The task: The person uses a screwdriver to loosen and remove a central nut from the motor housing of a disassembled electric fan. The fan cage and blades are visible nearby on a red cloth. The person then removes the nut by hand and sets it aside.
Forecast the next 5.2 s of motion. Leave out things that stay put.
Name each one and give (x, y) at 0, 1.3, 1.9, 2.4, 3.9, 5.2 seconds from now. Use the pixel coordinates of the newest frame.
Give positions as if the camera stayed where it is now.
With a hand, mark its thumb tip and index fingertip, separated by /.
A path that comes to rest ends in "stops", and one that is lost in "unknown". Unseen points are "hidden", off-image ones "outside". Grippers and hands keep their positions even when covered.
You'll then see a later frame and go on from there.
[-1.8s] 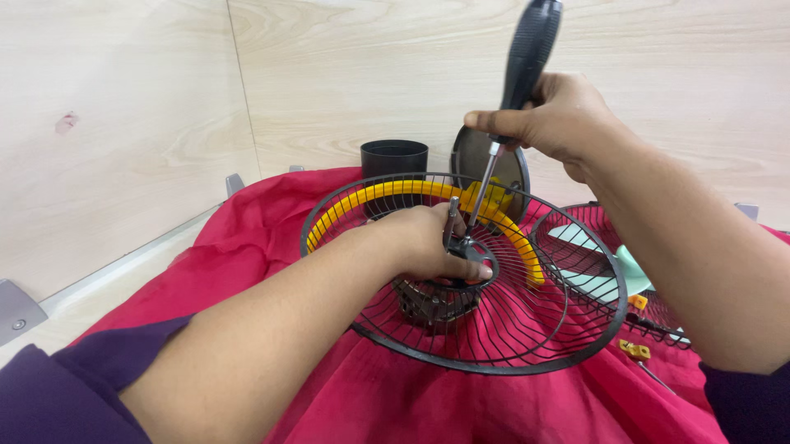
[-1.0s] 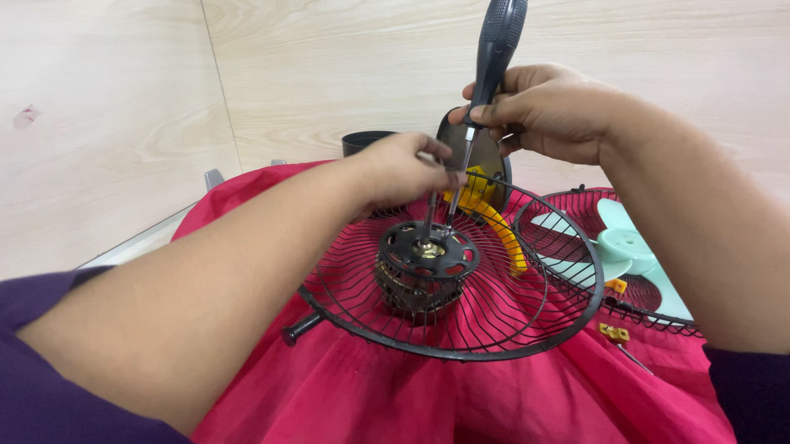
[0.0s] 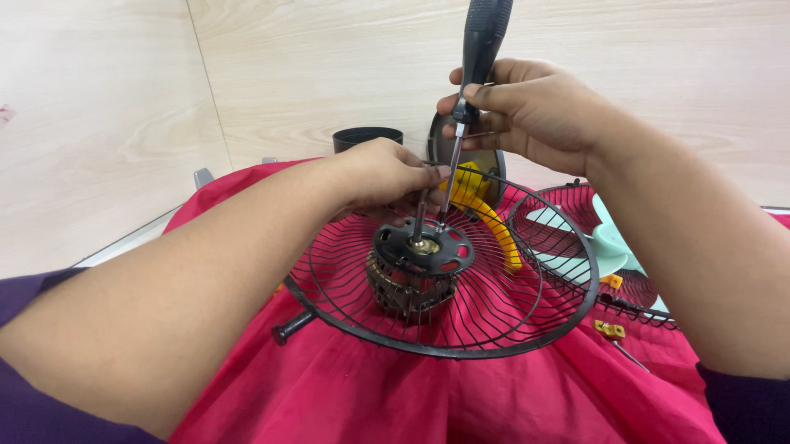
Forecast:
black-handled screwdriver: (469, 99) (459, 85) (481, 93) (486, 91) (455, 93) (463, 99)
left hand: (448, 172)/(436, 202) (431, 175)/(436, 194) (430, 182)/(439, 200) (433, 181)/(443, 217) (474, 143)/(477, 146) (459, 177)/(478, 169)
right hand: (472, 91)/(455, 82) (433, 99)/(469, 88) (439, 113)/(465, 97) (424, 112)/(472, 101) (457, 60)/(441, 40) (469, 43)/(446, 55)

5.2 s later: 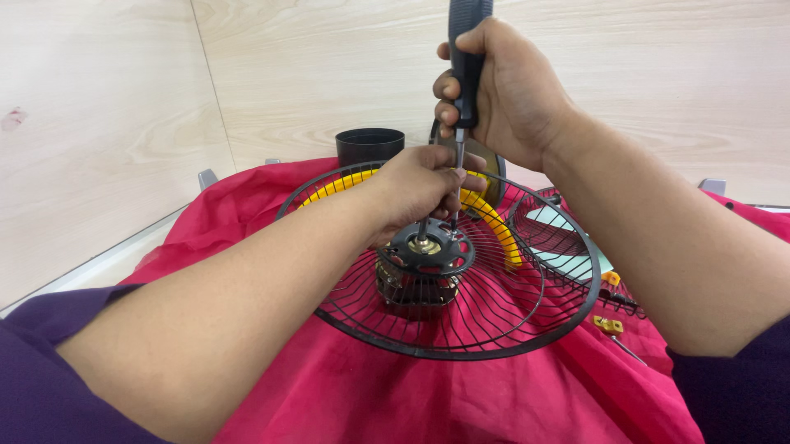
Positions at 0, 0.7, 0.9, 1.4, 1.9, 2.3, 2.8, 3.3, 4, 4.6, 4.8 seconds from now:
black-handled screwdriver: (464, 99) (480, 89) (472, 92) (473, 98) (476, 100) (483, 99) (479, 101) (477, 99) (481, 99) (488, 106) (471, 108)
left hand: (459, 175)/(478, 168) (472, 175)/(477, 169) (478, 174)/(483, 170) (479, 169)/(470, 173) (485, 170)/(474, 171) (483, 172)/(473, 173) (486, 172)/(471, 183) (482, 170)/(468, 171) (477, 167)/(477, 170) (492, 172)/(480, 175) (479, 171)/(464, 179)
right hand: (470, 43)/(447, 55) (475, 98)/(471, 56) (461, 107)/(464, 55) (455, 115)/(481, 57) (476, 110)/(465, 81) (476, 121)/(476, 75) (453, 117)/(494, 86) (483, 101)/(461, 96) (472, 118)/(475, 105) (454, 126)/(500, 107) (453, 129)/(481, 109)

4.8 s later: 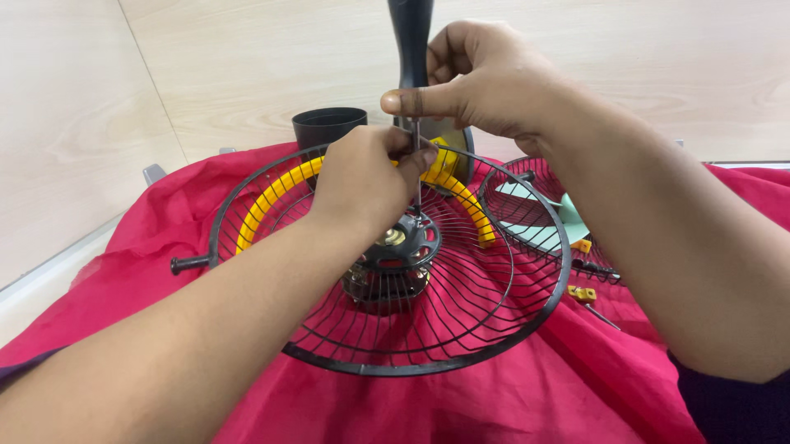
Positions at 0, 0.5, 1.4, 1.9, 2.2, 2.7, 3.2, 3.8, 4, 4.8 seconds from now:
black-handled screwdriver: (413, 81) (416, 77) (409, 73) (414, 67) (418, 64) (408, 68) (418, 73) (428, 78) (424, 81) (409, 75)
left hand: (429, 152)/(415, 161) (430, 153)/(420, 157) (418, 162)/(411, 161) (422, 158)/(414, 152) (417, 159)/(408, 149) (418, 157)/(415, 160) (419, 160)/(411, 163) (427, 173)/(416, 170) (430, 170)/(420, 168) (416, 170)/(405, 150)
right hand: (395, 106)/(426, 81) (412, 82)/(405, 61) (419, 72)/(406, 55) (419, 79)/(413, 54) (408, 84)/(422, 58) (399, 79)/(386, 61) (407, 90)/(404, 74) (394, 98)/(437, 79) (392, 104)/(434, 86) (405, 86)/(407, 59)

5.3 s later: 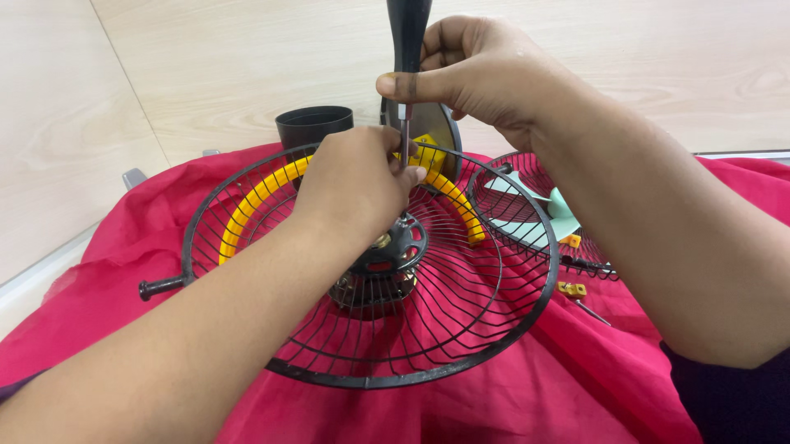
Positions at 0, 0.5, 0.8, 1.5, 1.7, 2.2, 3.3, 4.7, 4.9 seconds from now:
left hand: (418, 174)/(403, 163) (412, 172)/(400, 159) (411, 175)/(398, 170) (428, 178)/(402, 166) (421, 175)/(394, 175) (417, 170)/(398, 178) (411, 172)/(399, 164) (401, 174)/(404, 167) (410, 174)/(396, 172)
right hand: (385, 92)/(406, 65) (404, 76)/(382, 63) (391, 93)/(392, 75) (374, 100)/(421, 78) (370, 99)/(405, 77) (399, 85)/(388, 66) (397, 69)/(371, 45) (391, 65)/(359, 57) (384, 80)/(368, 69)

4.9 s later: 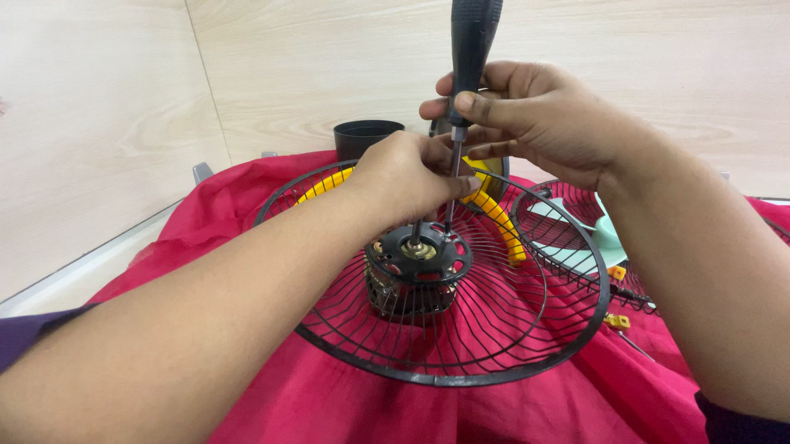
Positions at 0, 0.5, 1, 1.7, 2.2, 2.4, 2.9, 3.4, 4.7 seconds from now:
black-handled screwdriver: (464, 96) (453, 99) (454, 93) (473, 81) (483, 91) (471, 96) (474, 98) (491, 99) (477, 93)
left hand: (469, 190)/(454, 186) (468, 189)/(450, 184) (462, 183)/(442, 167) (464, 185)/(447, 172) (477, 188)/(454, 174) (474, 185)/(453, 173) (466, 179)/(452, 183) (476, 196)/(455, 181) (483, 192)/(455, 165)
right hand: (459, 101)/(442, 90) (433, 117)/(447, 98) (436, 95)/(435, 98) (460, 106)/(472, 85) (443, 115)/(468, 97) (434, 109)/(471, 88) (470, 102)/(448, 78) (448, 113)/(493, 97) (442, 121)/(461, 93)

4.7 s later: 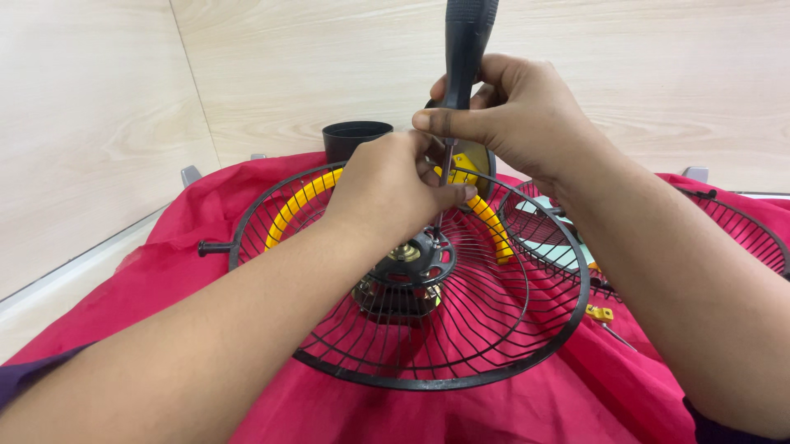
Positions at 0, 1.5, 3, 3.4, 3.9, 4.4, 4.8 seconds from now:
left hand: (465, 196)/(438, 170) (434, 227)/(420, 201) (429, 191)/(433, 194) (423, 205)/(420, 224) stops
right hand: (423, 127)/(441, 98) (440, 107)/(447, 82) (442, 98)/(423, 83) (447, 119)/(427, 103) (450, 130)/(453, 102) (422, 123)/(447, 115) (429, 127)/(468, 119)

